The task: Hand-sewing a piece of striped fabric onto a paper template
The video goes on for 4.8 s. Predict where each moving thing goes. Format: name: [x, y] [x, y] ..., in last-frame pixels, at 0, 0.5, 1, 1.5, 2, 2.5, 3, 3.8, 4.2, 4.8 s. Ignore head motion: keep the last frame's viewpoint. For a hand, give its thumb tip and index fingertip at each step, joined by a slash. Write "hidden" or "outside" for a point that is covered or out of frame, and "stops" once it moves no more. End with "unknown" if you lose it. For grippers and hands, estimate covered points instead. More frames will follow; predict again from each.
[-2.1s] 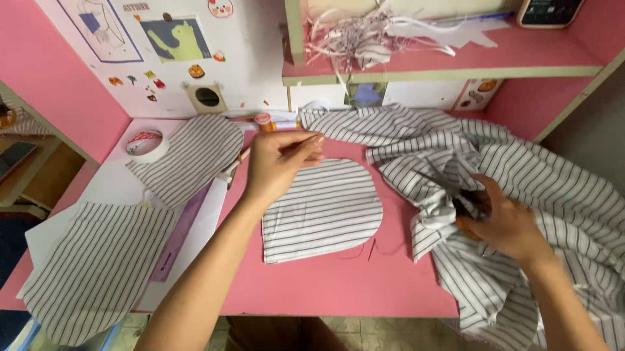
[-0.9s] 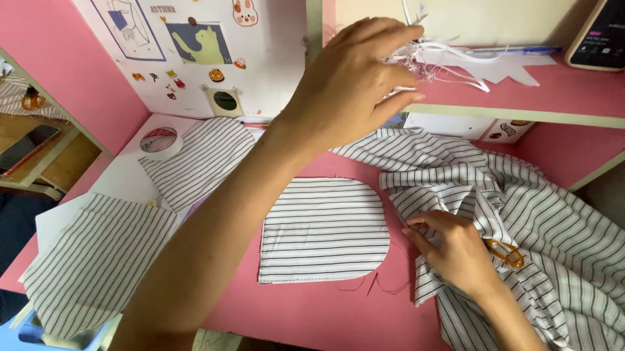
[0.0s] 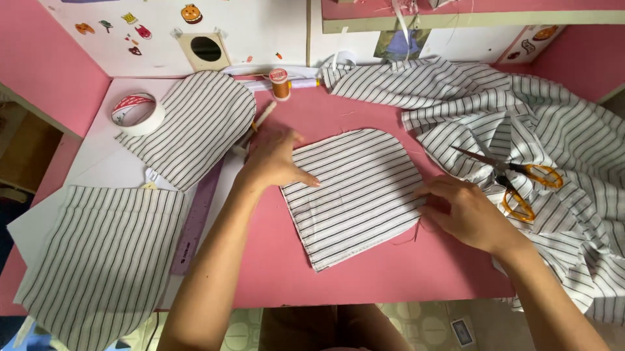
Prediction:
striped fabric piece with white paper template: [352, 197] [335, 195] [312, 173] [318, 155] [314, 145] [344, 177] [353, 220] [364, 206] stops
sewing needle with thread: [416, 232] [416, 232] [417, 233] [436, 160] [446, 113] [432, 76] [375, 104] [342, 152] stops
left hand: [318, 190]/[301, 142] [300, 162]/[299, 156] [279, 148]/[275, 154] [272, 141]/[240, 149] [293, 128]/[285, 114] [298, 133]/[324, 126] [352, 133]/[333, 148] [339, 151]/[331, 141] stops
right hand: [421, 213]/[416, 196] [418, 202]/[413, 194] [438, 231]/[418, 219] [469, 137]/[465, 147] [459, 112]/[452, 115] [443, 71]/[441, 71] [377, 105]/[383, 105] [346, 149]/[346, 146] stops

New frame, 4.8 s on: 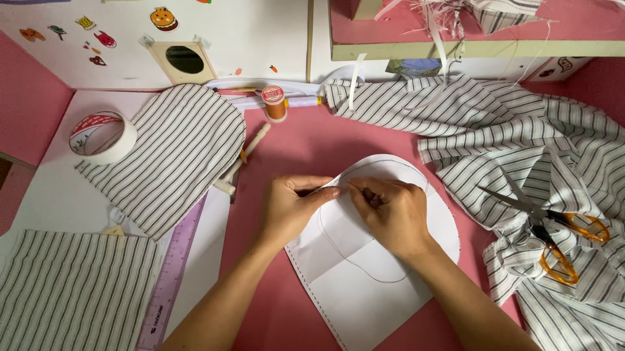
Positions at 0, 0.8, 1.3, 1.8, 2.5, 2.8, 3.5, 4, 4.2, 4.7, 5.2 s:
striped fabric piece with white paper template: [371, 252] [371, 254] [372, 252] [379, 256] [377, 281] [376, 295] [350, 296] [348, 312] [350, 313] [355, 296] [353, 308]
sewing needle with thread: [346, 188] [345, 188] [344, 188] [347, 188] [362, 204] [380, 190] [372, 172] [368, 170] [420, 144] [435, 138] [358, 201]
left hand: [340, 192]/[334, 177] [340, 192]/[334, 177] [339, 191]/[335, 177] [340, 193]/[348, 190] [349, 203]/[362, 207] [358, 222]/[361, 217] [337, 234]/[331, 215] [351, 228]/[350, 216] [345, 243]/[350, 218] [342, 225]/[346, 213] [356, 232]/[364, 232]
right hand: [352, 189]/[352, 186] [353, 189]/[351, 186] [354, 190]/[353, 186] [357, 191]/[356, 179] [368, 181]/[377, 178] [395, 171]/[384, 182] [370, 169]/[371, 179] [368, 170]/[364, 180] [424, 138]/[412, 153] [439, 138]/[438, 148] [359, 195]/[361, 218]

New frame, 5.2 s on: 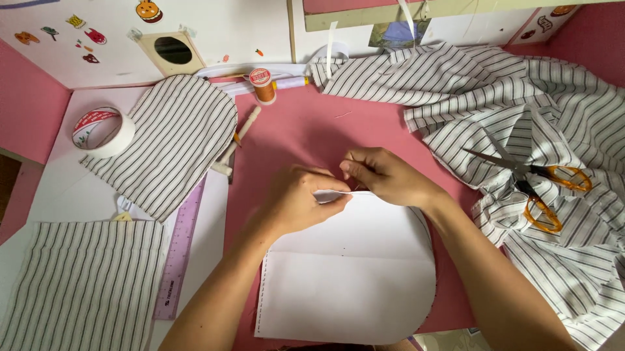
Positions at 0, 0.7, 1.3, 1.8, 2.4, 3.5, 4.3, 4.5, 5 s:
striped fabric piece with white paper template: [346, 265] [345, 239] [341, 233] [343, 231] [345, 232] [354, 228] stops
sewing needle with thread: [345, 168] [391, 119] [330, 161] [329, 163] [328, 163] [345, 156] [346, 166] stops
left hand: [345, 197]/[352, 196] [325, 176]/[328, 169] [320, 167]/[319, 158] [321, 165]/[320, 156] [321, 166]/[320, 156] [329, 164]/[337, 168] [337, 171]/[344, 172] stops
right hand: [345, 162]/[349, 183] [393, 122]/[386, 124] [340, 167]/[340, 169] [340, 171]/[340, 171] [339, 170]/[339, 172] [369, 133]/[358, 132] [351, 155]/[345, 155] stops

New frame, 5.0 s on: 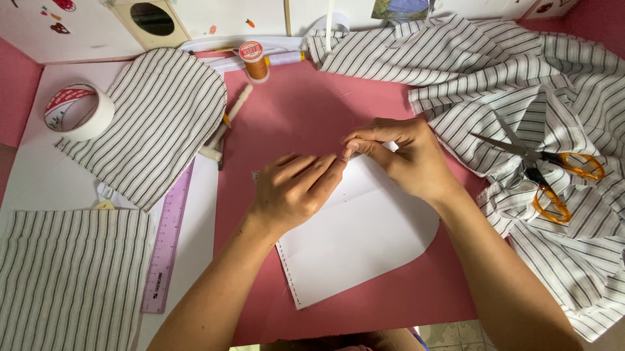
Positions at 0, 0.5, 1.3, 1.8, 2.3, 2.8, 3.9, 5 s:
striped fabric piece with white paper template: [352, 218] [359, 234] [355, 216] [329, 188] [316, 168] [346, 226] [346, 222] [348, 217]
sewing needle with thread: [346, 154] [351, 168] [329, 144] [527, 62] [550, 67] [342, 121] [346, 131] [326, 146]
drawing compass with white pen: [228, 118] [228, 118] [228, 118] [229, 112] [229, 122] [229, 131] stops
left hand: [339, 159]/[345, 160] [334, 162]/[339, 168] [322, 149]/[326, 145] [278, 131]/[280, 130] [252, 121]/[257, 123] [323, 154]/[322, 146] [319, 152]/[317, 147] [323, 149]/[317, 140]
right hand: [349, 144]/[342, 144] [344, 151]/[339, 157] [345, 140]/[336, 146] [524, 58]/[512, 60] [549, 61]/[540, 67] [347, 132]/[345, 131] [353, 125]/[349, 129] [336, 155]/[333, 154]

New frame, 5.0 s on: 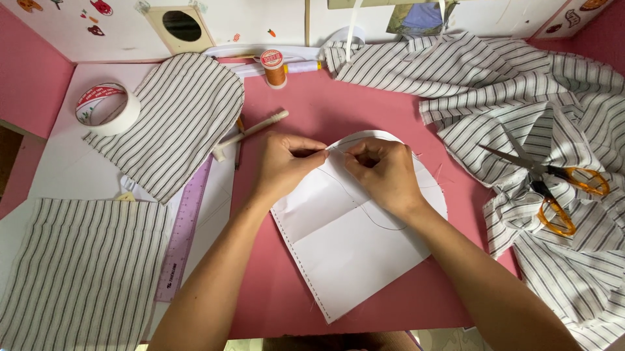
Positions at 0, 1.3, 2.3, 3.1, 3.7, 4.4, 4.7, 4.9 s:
striped fabric piece with white paper template: [356, 220] [366, 232] [341, 262] [344, 268] [346, 259] [350, 236] [344, 230] [345, 230]
sewing needle with thread: [339, 151] [351, 156] [353, 139] [361, 136] [464, 87] [408, 102] [339, 150] [337, 151]
left hand: [335, 153]/[330, 145] [340, 162]/[349, 161] [336, 190]/[346, 182] [345, 196]/[354, 189] [334, 184]/[345, 173] [328, 170]/[334, 159] [328, 161]/[329, 149] [327, 160]/[328, 149]
right hand: [348, 160]/[345, 158] [373, 125]/[379, 121] [350, 141]/[348, 152] [360, 136]/[357, 143] [465, 88]/[460, 90] [407, 104]/[412, 114] [348, 154]/[344, 153] [346, 157]/[343, 152]

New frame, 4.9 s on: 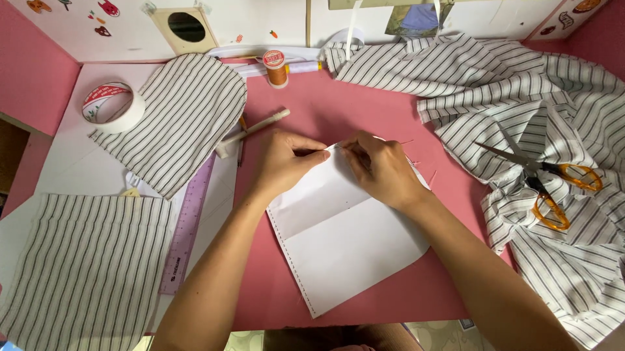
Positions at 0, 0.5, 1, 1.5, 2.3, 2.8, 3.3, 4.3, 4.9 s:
striped fabric piece with white paper template: [346, 224] [347, 224] [347, 223] [372, 212] [356, 210] [355, 210] [354, 210] [357, 213] [359, 232]
sewing needle with thread: [338, 147] [337, 148] [336, 148] [342, 144] [358, 140] [357, 144] [357, 144] [352, 148] [345, 156]
left hand: [328, 157]/[329, 146] [329, 156]/[329, 146] [329, 156]/[329, 145] [338, 152]/[340, 148] [338, 154]/[350, 150] [337, 152]/[349, 152] [340, 154]/[349, 152] [338, 150]/[347, 147] [336, 161]/[345, 161]
right hand: [347, 153]/[344, 148] [346, 155]/[343, 151] [346, 154]/[343, 150] [344, 148]/[345, 145] [368, 132]/[363, 125] [368, 132]/[361, 135] [366, 133]/[359, 136] [355, 140]/[350, 144] [349, 163]/[340, 145]

